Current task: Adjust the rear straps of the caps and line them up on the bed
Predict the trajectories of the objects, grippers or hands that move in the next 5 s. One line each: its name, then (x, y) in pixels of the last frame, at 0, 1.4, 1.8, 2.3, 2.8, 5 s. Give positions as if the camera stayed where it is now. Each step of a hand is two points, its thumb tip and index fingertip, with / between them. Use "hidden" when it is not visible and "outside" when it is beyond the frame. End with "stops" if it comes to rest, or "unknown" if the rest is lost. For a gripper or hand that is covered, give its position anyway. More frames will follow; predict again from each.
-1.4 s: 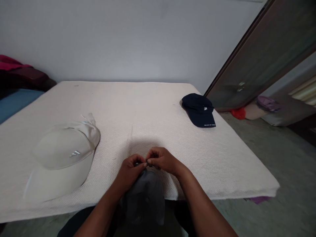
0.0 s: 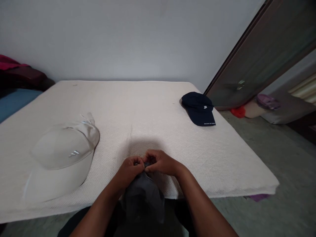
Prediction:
gray "Always" cap: (144, 197) (160, 189) (147, 171) (134, 153) (134, 149) (169, 110)
beige cap: (63, 157) (63, 157) (63, 157) (63, 157) (63, 157) (70, 156)
left hand: (145, 167)/(142, 168) (152, 183)/(159, 177) (123, 147)/(129, 140) (103, 138)/(109, 129) (108, 137)/(110, 130) (45, 153)/(30, 150)
right hand: (146, 171)/(146, 164) (156, 142)/(157, 141) (162, 139)/(162, 141) (158, 156)/(153, 151) (162, 153)/(158, 143) unknown

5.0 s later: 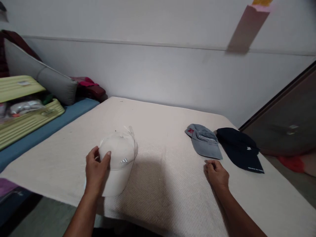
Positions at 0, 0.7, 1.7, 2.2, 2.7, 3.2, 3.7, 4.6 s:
beige cap: (118, 160) (120, 161) (138, 160) (176, 192) (187, 199) (185, 214) (186, 222) (188, 229)
left hand: (109, 153)/(99, 147) (110, 153)/(101, 151) (134, 163)/(132, 149) (165, 198)/(166, 179) (170, 187)/(168, 183) (176, 181)/(177, 174) (180, 184)/(183, 186) (189, 184)/(186, 187)

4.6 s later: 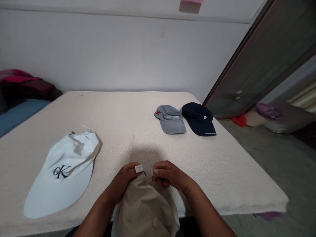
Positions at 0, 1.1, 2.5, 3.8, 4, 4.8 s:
beige cap: (147, 207) (147, 214) stops
left hand: (142, 168)/(142, 171) (148, 175)/(149, 185) (149, 177)/(150, 180) (150, 176)/(152, 181) (151, 177)/(152, 181) (148, 178)/(151, 176)
right hand: (153, 171)/(155, 179) (155, 176)/(157, 179) (151, 176)/(156, 179) (152, 175)/(153, 173) (151, 175)/(151, 172) (158, 173)/(154, 167)

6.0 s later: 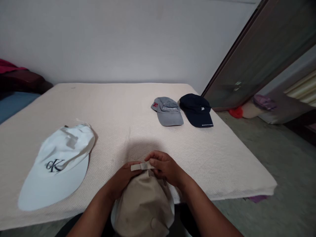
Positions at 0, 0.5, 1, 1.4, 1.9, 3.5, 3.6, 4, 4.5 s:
left hand: (146, 168)/(148, 166) (149, 170)/(151, 170) (146, 170)/(141, 168) (142, 163)/(140, 168) (149, 173)/(146, 170) (135, 157)/(143, 168) (136, 159)/(143, 169) (134, 156)/(144, 167) (148, 175)/(147, 173)
right hand: (149, 161)/(147, 161) (146, 164)/(144, 166) (147, 164)/(145, 163) (150, 162)/(147, 160) (149, 167)/(146, 163) (148, 165)/(147, 161) (148, 165)/(148, 162) (146, 165)/(146, 163) (146, 169)/(145, 165)

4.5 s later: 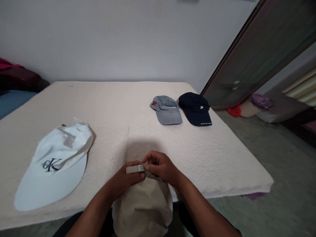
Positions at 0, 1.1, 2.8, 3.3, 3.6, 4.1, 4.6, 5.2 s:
beige cap: (143, 207) (143, 205) (128, 139) (139, 109) stops
white CK cap: (54, 165) (54, 165) (54, 165) (54, 165) (54, 165) (54, 165) (51, 165) (133, 157)
left hand: (147, 174)/(146, 172) (143, 166)/(144, 170) (103, 144)/(108, 142) (108, 147)/(109, 146) (111, 149)/(110, 149) (94, 154)/(97, 158) (99, 168)/(104, 167) (95, 146)/(99, 146)
right hand: (145, 167)/(144, 164) (144, 166)/(143, 164) (150, 144)/(148, 140) (146, 114)/(150, 116) (147, 124)/(150, 124) (93, 149)/(94, 145) (78, 148)/(80, 147) (154, 147)/(156, 146)

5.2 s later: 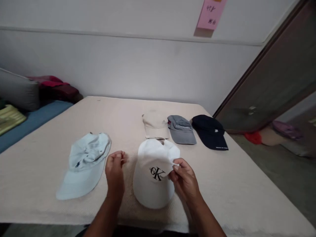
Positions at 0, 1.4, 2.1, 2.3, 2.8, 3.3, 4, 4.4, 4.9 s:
white CK cap: (155, 171) (182, 223) (180, 224) (180, 225) (180, 228) (177, 227) (180, 232) stops
left hand: (123, 155)/(126, 156) (171, 190)/(173, 182) (168, 175)/(171, 176) (170, 175)/(174, 173) (175, 180)/(179, 187) (169, 179)/(173, 186) (176, 182)/(179, 190) (176, 184)/(180, 197) (178, 185)/(183, 194)
right hand: (175, 165)/(175, 164) (195, 182)/(194, 180) (195, 167)/(192, 172) (190, 169)/(187, 175) (180, 174)/(181, 180) (180, 180)/(184, 185) (181, 185)/(181, 190) (181, 188)/(183, 193) (181, 184)/(181, 188)

